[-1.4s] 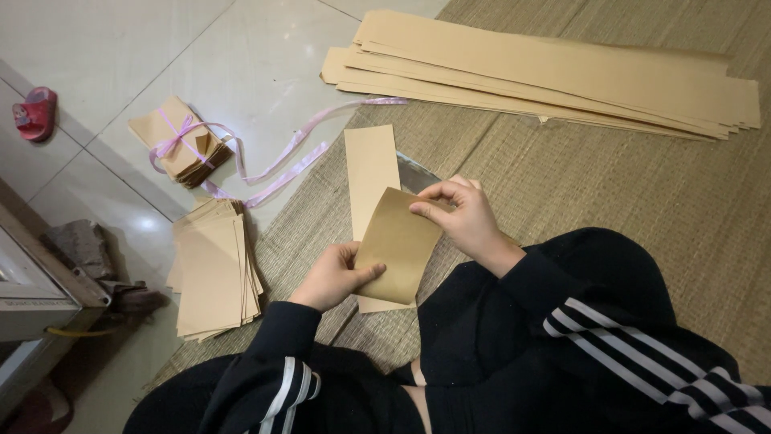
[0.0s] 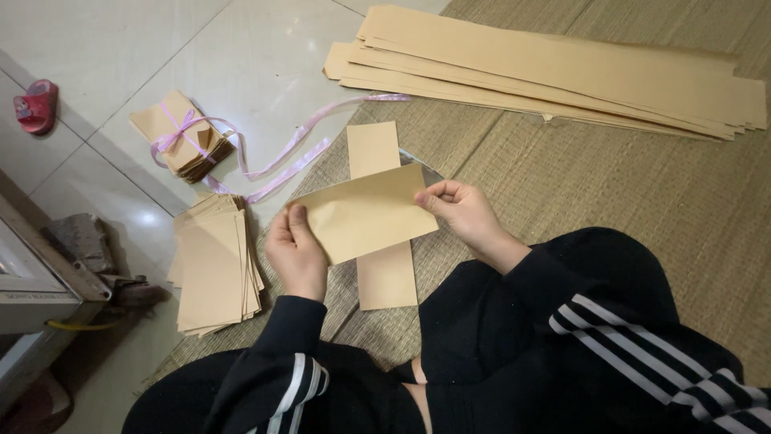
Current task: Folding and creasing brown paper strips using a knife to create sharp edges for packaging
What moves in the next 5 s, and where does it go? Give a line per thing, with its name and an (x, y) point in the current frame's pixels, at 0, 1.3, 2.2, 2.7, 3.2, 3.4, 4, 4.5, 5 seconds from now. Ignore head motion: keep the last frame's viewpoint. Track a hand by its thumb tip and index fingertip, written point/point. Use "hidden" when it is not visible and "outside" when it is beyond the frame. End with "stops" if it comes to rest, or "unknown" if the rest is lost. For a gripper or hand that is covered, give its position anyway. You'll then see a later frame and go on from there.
cleaver knife with wooden handle: (431, 176) (431, 176) (441, 159) (389, 182) (384, 192) (385, 208) (393, 197) (443, 144) (440, 170)
short brown paper strip: (365, 215) (364, 203) (326, 223) (305, 216) (308, 220) (307, 221) (339, 210) (369, 223) (222, 250)
left hand: (289, 208)/(302, 213) (273, 200)/(302, 222) (270, 199)/(279, 196) (251, 200)/(258, 194) (254, 196)/(262, 192) (261, 195)/(267, 193) (320, 206)/(325, 213) (345, 229)/(349, 245) (204, 259)/(187, 271)
right hand: (417, 195)/(421, 195) (422, 191)/(426, 194) (454, 207)/(466, 192) (421, 215)/(436, 206) (420, 224)/(436, 211) (422, 235)/(432, 216) (417, 218)/(429, 194) (452, 167)/(465, 184) (455, 187)/(474, 192)

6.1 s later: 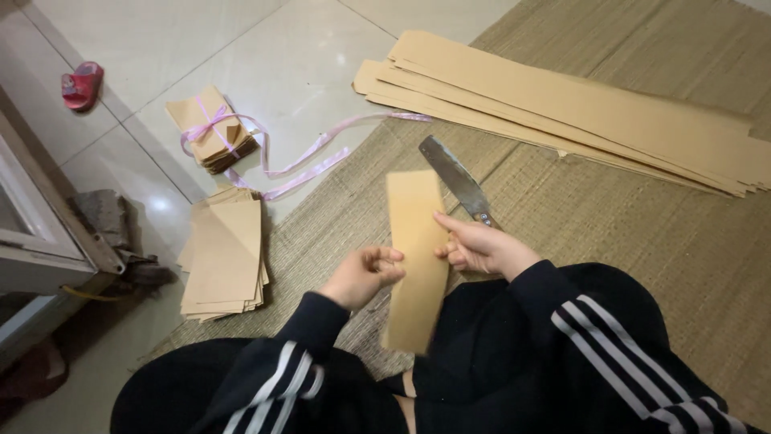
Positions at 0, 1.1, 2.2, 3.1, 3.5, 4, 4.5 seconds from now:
short brown paper strip: (417, 260) (393, 255) (409, 261) (389, 220) (371, 228) (361, 231) (371, 287)
left hand: (404, 275)/(400, 259) (388, 250)/(386, 244) (403, 266)/(405, 252) (350, 224)/(351, 221) (304, 219)/(312, 220) (305, 211)/(315, 218) (401, 258)/(389, 256)
right hand: (429, 213)/(431, 238) (427, 216)/(435, 179) (420, 218)/(430, 206) (452, 185)/(455, 189) (433, 200)/(434, 205) (430, 207)/(433, 210) (395, 249)/(396, 245)

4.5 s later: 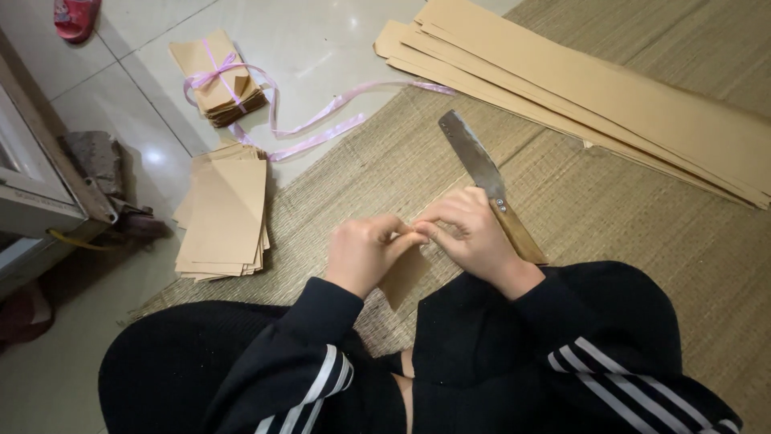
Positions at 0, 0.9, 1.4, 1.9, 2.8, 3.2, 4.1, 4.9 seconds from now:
cleaver knife with wooden handle: (487, 177) (487, 177) (487, 177) (470, 183) (421, 166) (421, 167) (421, 176) (430, 189)
short brown paper strip: (406, 268) (419, 237) (404, 217) (368, 192) (343, 179) (341, 179) (321, 175) (367, 190)
left hand: (417, 238)/(405, 234) (393, 210)/(383, 215) (386, 216)/(381, 217) (350, 195)/(355, 200) (325, 187)/(335, 185) (323, 185)/(334, 183) (308, 178)/(318, 174) (348, 188)/(347, 191)
right hand: (415, 228)/(416, 224) (438, 204)/(444, 211) (467, 181)/(461, 182) (472, 221)/(489, 207) (451, 196)/(463, 176) (449, 199)/(462, 178) (447, 202)/(466, 183) (450, 211)/(459, 185)

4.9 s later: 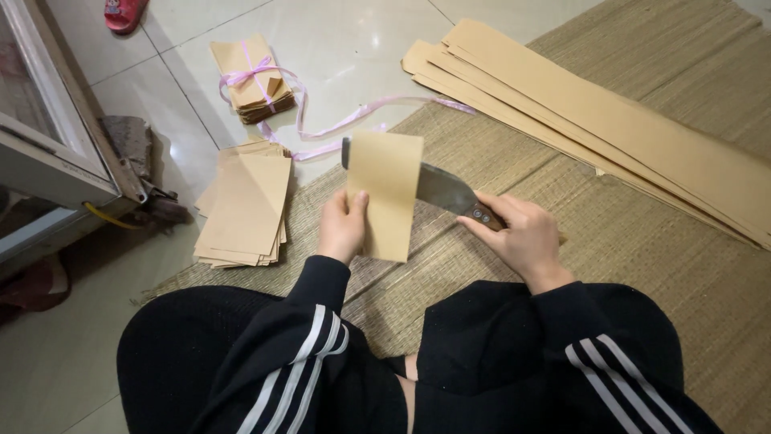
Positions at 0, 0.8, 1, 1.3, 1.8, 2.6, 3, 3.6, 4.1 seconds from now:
cleaver knife with wooden handle: (451, 195) (496, 162) (478, 179) (499, 179) (495, 146) stops
short brown paper strip: (383, 195) (403, 228) (324, 195) (251, 203) (238, 201) stops
long brown paper strip: (619, 118) (619, 118) (619, 118) (619, 118) (624, 118) (616, 109) (513, 135) (424, 235) (431, 227)
left hand: (365, 192)/(363, 195) (374, 220)/(374, 228) (295, 199)/(293, 207) (230, 204)/(215, 205) (338, 229)/(336, 211) unknown
right hand: (465, 221)/(475, 196) (498, 195)/(515, 179) (478, 210)/(499, 193) (486, 214)/(498, 212) (619, 155)/(614, 157) (602, 144)/(595, 149) (450, 175)/(461, 178) (498, 180)/(479, 181) (499, 184)/(542, 179)

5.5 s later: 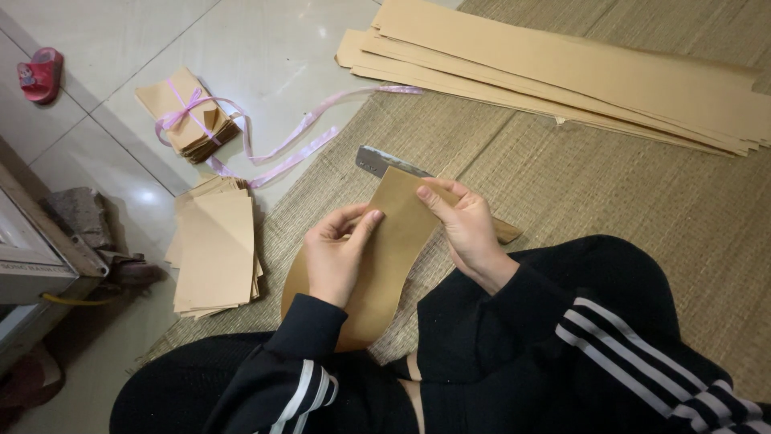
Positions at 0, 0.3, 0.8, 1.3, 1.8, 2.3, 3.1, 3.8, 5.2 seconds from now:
long brown paper strip: (381, 260) (381, 260) (379, 259) (378, 260) (376, 261) (375, 261) (392, 235) (452, 178) (366, 145)
left hand: (381, 214)/(372, 204) (379, 213)/(370, 205) (377, 212)/(369, 203) (376, 211)/(368, 204) (373, 212)/(367, 206) (377, 213)/(368, 205) (389, 241)/(377, 232) (328, 205)/(334, 209) (311, 187)/(320, 194)
right hand: (418, 188)/(421, 180) (419, 187)/(420, 179) (423, 185)/(424, 175) (424, 186)/(420, 179) (416, 194)/(419, 182) (418, 192)/(419, 179) (460, 159)/(459, 152) (583, 115)/(586, 113) (499, 158)/(499, 155)

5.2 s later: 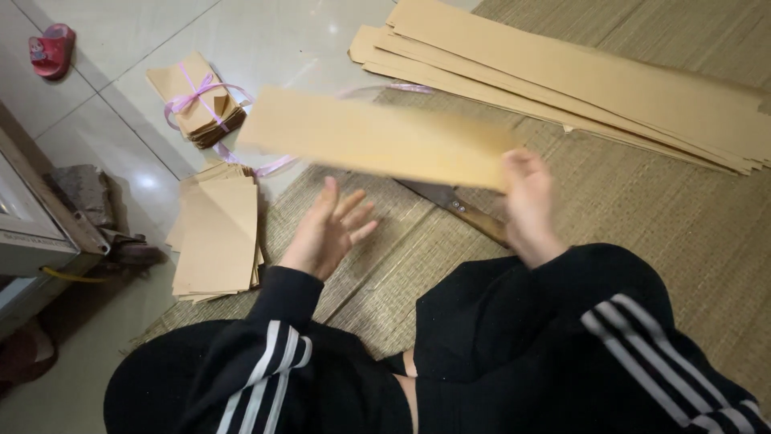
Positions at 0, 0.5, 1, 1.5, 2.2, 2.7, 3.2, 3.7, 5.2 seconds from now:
cleaver knife with wooden handle: (438, 195) (438, 195) (438, 195) (438, 195) (438, 181) (438, 132) (431, 162) (437, 160) (451, 167)
long brown paper strip: (379, 139) (335, 212) (353, 196) (358, 209) (360, 208) (342, 194) (349, 199) (374, 222) (388, 219)
left hand: (325, 174)/(330, 184) (315, 195)/(310, 188) (336, 201)/(337, 195) (338, 204)/(341, 197) (340, 202)/(343, 197) (322, 196)/(327, 194) (321, 200)/(325, 197) (340, 201)/(351, 209) (364, 202)/(357, 204)
right hand: (510, 159)/(511, 156) (460, 184)/(468, 192) (472, 186)/(482, 202) (432, 234)/(456, 164) (458, 220)/(473, 205) (456, 176)/(468, 150) (446, 192)/(454, 163) (447, 188)/(457, 161) (431, 195)/(427, 196)

